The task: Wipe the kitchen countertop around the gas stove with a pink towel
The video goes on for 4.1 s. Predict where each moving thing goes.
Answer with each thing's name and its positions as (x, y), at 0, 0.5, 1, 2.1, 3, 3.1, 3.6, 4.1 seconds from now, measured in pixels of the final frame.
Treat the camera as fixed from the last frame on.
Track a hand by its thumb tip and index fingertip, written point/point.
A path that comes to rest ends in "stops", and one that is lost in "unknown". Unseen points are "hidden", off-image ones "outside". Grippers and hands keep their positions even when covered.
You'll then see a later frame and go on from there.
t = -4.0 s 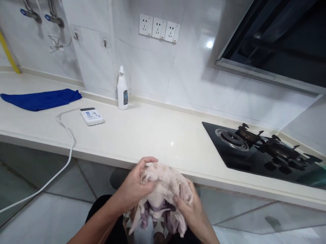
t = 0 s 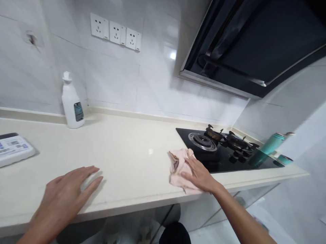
pink towel: (184, 171) (227, 181) (244, 176) (104, 201) (187, 191) (165, 194) (19, 228) (31, 202)
right hand: (182, 171)/(183, 159) (236, 183)/(232, 180) (239, 172)/(242, 169) (101, 222)/(88, 213) (190, 207)/(185, 189) (172, 209)/(162, 196) outside (27, 198)/(8, 195)

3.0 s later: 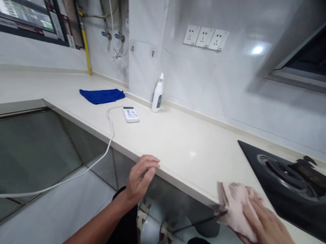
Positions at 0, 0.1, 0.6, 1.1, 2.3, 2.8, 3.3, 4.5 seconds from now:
pink towel: (239, 209) (212, 193) (131, 152) (134, 143) (182, 117) (224, 136) (166, 132) (225, 141)
left hand: (152, 167)/(159, 169) (143, 178)/(153, 178) (103, 185)/(115, 186) (114, 175)/(124, 177) unknown
right hand: (238, 228)/(238, 205) (215, 212)/(210, 192) (129, 165)/(114, 151) (134, 140)/(128, 134) (179, 114)/(180, 114) (218, 132)/(219, 131) (159, 132)/(163, 126) (225, 138)/(224, 134)

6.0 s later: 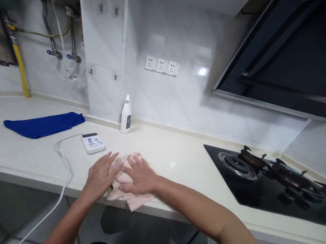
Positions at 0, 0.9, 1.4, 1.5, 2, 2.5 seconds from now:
pink towel: (130, 182) (218, 198) (127, 194) (124, 194) (220, 211) (197, 206)
left hand: (119, 163)/(118, 154) (127, 167)/(125, 163) (121, 166)/(124, 162) (118, 164)/(122, 161) (128, 172)/(125, 165) (148, 185)/(147, 170)
right hand: (117, 191)/(120, 168) (217, 206)/(214, 188) (119, 219)/(110, 189) (115, 212)/(107, 187) (222, 223)/(219, 209) (192, 225)/(190, 195)

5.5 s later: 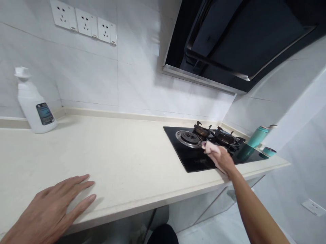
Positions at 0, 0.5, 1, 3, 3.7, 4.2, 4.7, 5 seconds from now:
pink towel: hidden (218, 198) hidden (159, 133) (171, 183) (160, 149) (106, 150) (94, 175)

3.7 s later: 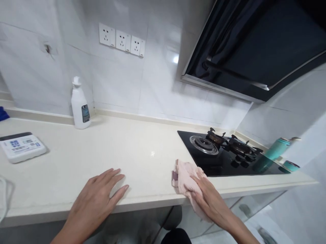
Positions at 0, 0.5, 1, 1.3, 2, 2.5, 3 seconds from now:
pink towel: (190, 183) (177, 151) (131, 147) (125, 167) (177, 181) (183, 179) (101, 196)
left hand: (125, 189)/(124, 177) (126, 189)/(124, 177) (125, 184)/(122, 171) (118, 185)/(117, 169) (171, 190)/(169, 170) (216, 204)/(199, 174) (116, 216)/(118, 185)
right hand: (193, 192)/(189, 176) (175, 144)/(174, 146) (122, 145)/(128, 139) (119, 168)/(118, 156) (181, 169)/(173, 161) (205, 170)/(200, 164) (208, 175)/(202, 170)

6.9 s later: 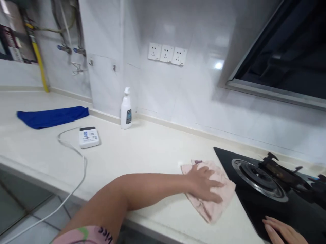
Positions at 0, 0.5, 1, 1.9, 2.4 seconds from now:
pink towel: (210, 188) (131, 141) (194, 156) (187, 176) (114, 166)
left hand: (225, 199)/(223, 182) (142, 140)/(140, 135) (204, 160)/(201, 152) (201, 183)/(198, 169) (126, 166)/(127, 154)

